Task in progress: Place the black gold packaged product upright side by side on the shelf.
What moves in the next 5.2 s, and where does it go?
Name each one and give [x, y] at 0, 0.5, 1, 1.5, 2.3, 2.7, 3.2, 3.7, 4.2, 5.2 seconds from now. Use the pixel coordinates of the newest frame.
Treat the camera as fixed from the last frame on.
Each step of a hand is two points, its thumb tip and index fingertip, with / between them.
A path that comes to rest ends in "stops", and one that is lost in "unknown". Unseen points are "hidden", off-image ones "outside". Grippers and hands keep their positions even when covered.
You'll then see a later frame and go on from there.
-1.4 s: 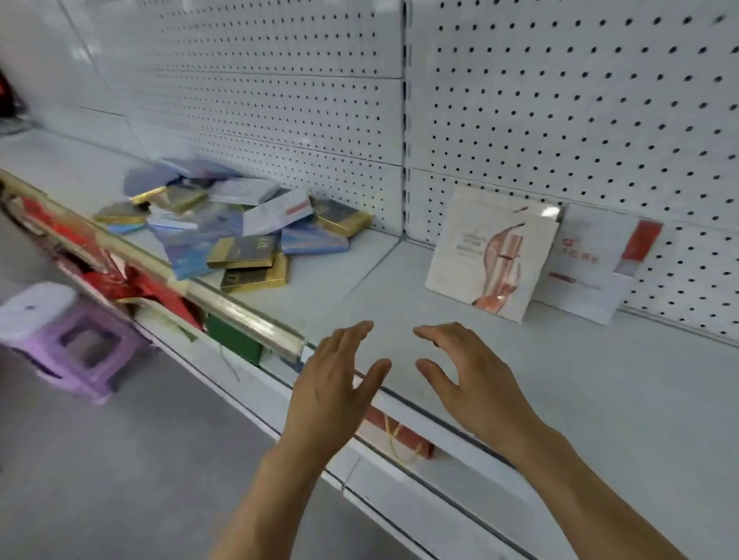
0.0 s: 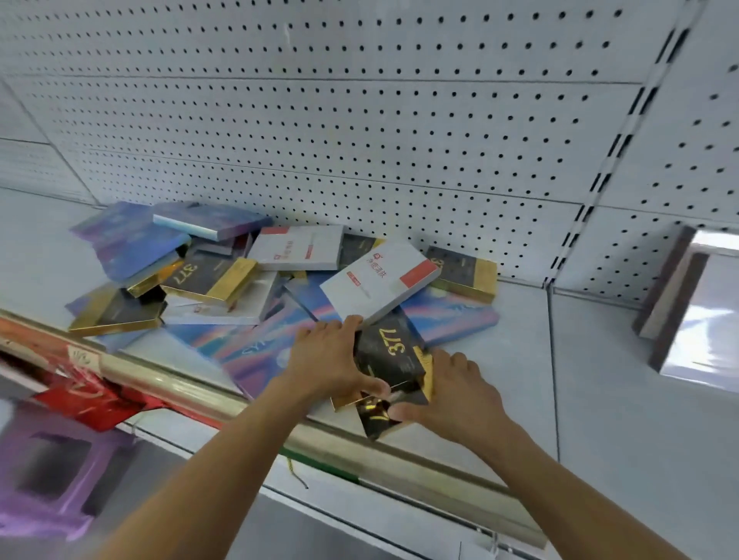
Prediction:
black and gold 377 box: [387, 350] [317, 350] [367, 372] outside outside outside outside outside outside outside
black and gold 377 box: [390, 408] [389, 391] [470, 417] outside outside outside outside outside stops
left hand: [390, 385]/[363, 320] [325, 336]/[313, 333] [364, 342]/[364, 343] outside outside outside outside outside outside outside
right hand: [385, 409]/[427, 359] [379, 405]/[445, 376] [497, 410]/[516, 409] outside outside outside outside outside outside outside

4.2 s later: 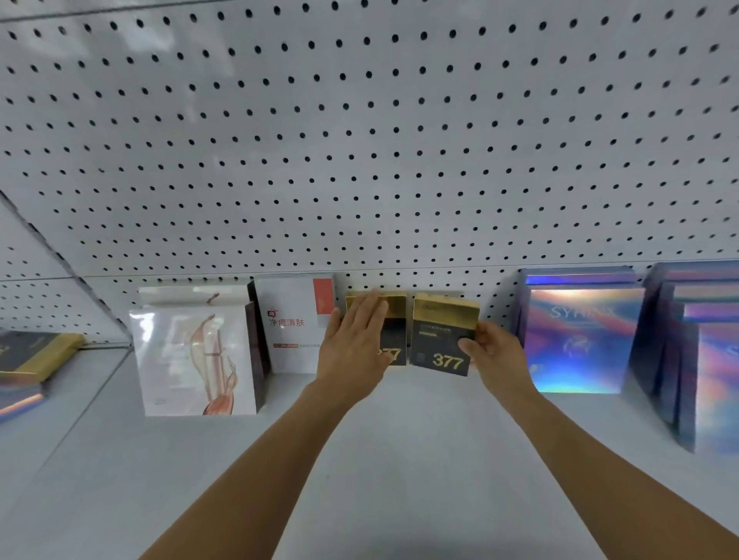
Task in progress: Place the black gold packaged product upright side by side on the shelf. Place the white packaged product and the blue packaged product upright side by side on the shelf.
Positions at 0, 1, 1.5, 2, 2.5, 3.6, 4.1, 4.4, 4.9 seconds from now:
left hand: [393, 345]/[383, 292] [408, 427]/[377, 378] outside/[145, 547] outside outside outside outside outside outside
right hand: [463, 342]/[463, 335] [427, 423]/[427, 385] outside/[187, 519] outside outside outside outside outside outside

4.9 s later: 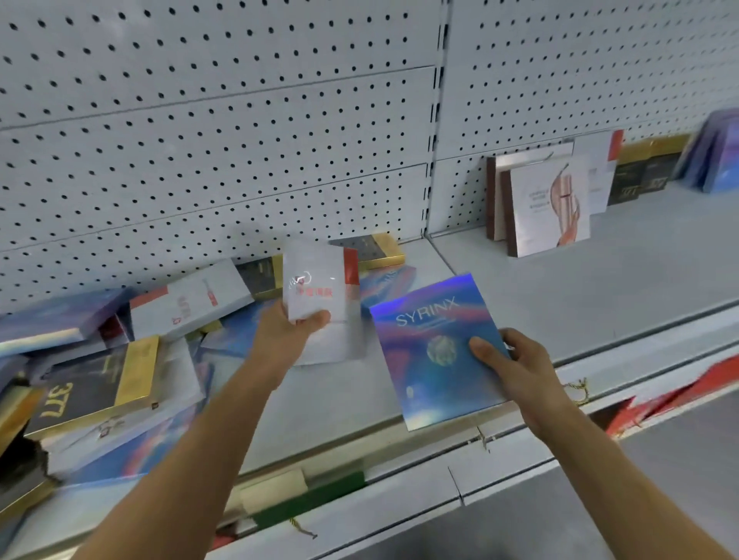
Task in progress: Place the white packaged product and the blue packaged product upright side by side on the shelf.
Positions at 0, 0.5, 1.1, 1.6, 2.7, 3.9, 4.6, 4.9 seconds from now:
blue holographic SYRINX box: [441, 350] [657, 326] outside outside outside outside stops
white box with red corner: [322, 301] [520, 303] outside outside outside [640, 196] [599, 186] [604, 184]
left hand: [326, 314]/[315, 301] [553, 313]/[525, 296] outside outside outside [647, 211]/[608, 190] [595, 235]/[578, 189] [617, 240]/[587, 206]
right hand: [469, 340]/[476, 345] [708, 319]/[695, 322] outside outside outside [664, 207]/[660, 198] [620, 199]/[614, 194] [651, 223]/[641, 199]

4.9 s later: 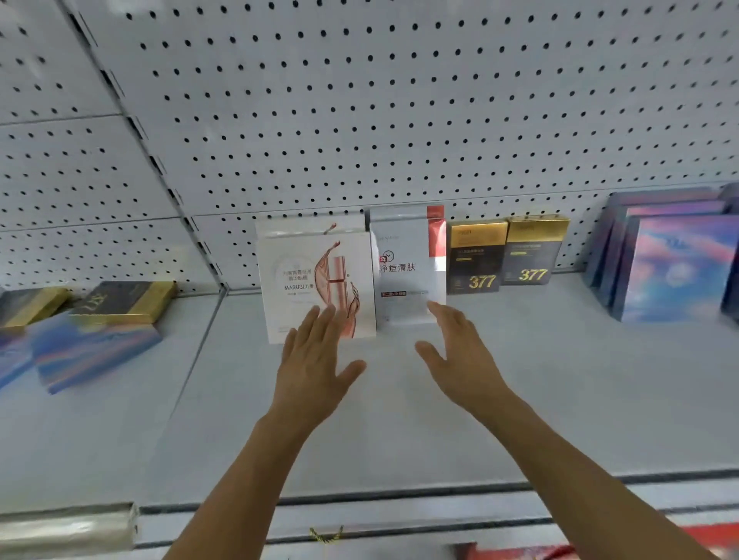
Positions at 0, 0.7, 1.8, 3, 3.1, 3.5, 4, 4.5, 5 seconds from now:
blue holographic SYRINX box: [12, 360] [12, 360] outside [32, 433] [52, 449] [248, 447] [479, 389] [565, 327] [571, 316]
blue holographic SYRINX box: [92, 350] [92, 350] [78, 342] [90, 402] [122, 414] [323, 449] [606, 404] [731, 327] [702, 283]
left hand: [363, 354]/[339, 301] outside/[86, 558] outside outside outside/[6, 442] [217, 473]/[222, 448] [507, 397]/[489, 380] [596, 319]/[574, 311] [615, 310]/[587, 302]
right hand: [421, 341]/[430, 303] outside/[138, 547] [50, 372]/[53, 372] [80, 445]/[88, 434] [119, 464]/[124, 449] [349, 510]/[351, 491] [697, 448]/[677, 440] outside outside

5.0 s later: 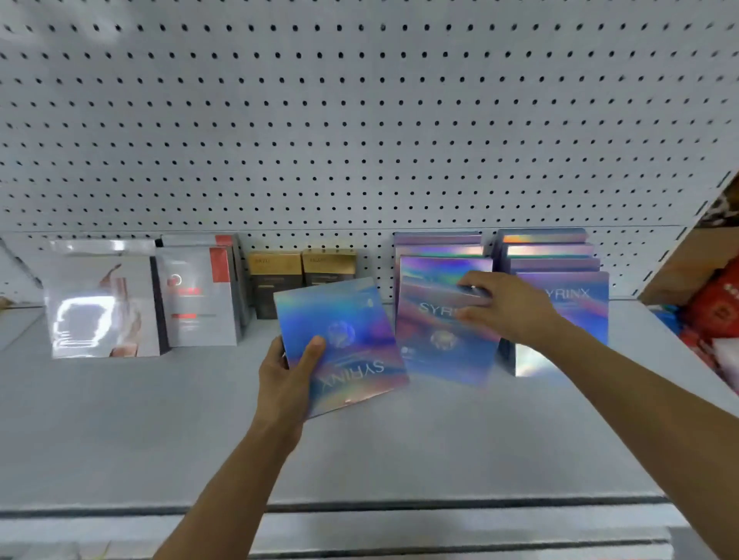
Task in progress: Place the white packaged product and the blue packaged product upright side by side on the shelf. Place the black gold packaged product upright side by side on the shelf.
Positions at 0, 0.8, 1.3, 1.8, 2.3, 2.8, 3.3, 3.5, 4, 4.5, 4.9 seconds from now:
blue holographic SYRINX box: [341, 345] [472, 387] [558, 353] [567, 350] [561, 335] [552, 335] stops
left hand: [321, 340]/[314, 332] [454, 368]/[454, 345] [510, 320]/[506, 334] [496, 381]/[472, 337] [483, 386]/[471, 333] [477, 406]/[443, 370] outside/[83, 554] outside outside outside outside
right hand: [456, 309]/[458, 291] [491, 361]/[438, 310] [593, 350]/[594, 332] [579, 366]/[605, 344] [573, 360]/[616, 319] [501, 415]/[492, 378] outside/[125, 542] outside outside outside outside

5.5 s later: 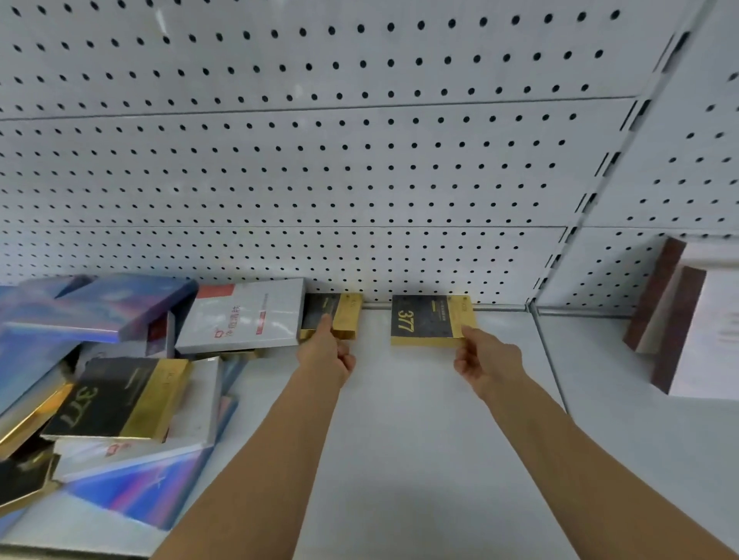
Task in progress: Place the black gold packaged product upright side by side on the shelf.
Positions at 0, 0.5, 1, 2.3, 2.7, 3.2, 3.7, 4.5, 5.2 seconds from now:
black and gold 377 box: [330, 314] [345, 339] [524, 407] outside outside outside outside outside hidden
black and gold 377 box: [433, 319] [443, 321] [638, 426] outside outside outside stops
left hand: [333, 313]/[337, 330] [347, 350]/[349, 354] [502, 414]/[497, 398] outside outside outside outside outside outside
right hand: [457, 332]/[459, 338] [475, 330]/[481, 334] [732, 422]/[721, 420] outside outside outside outside outside outside

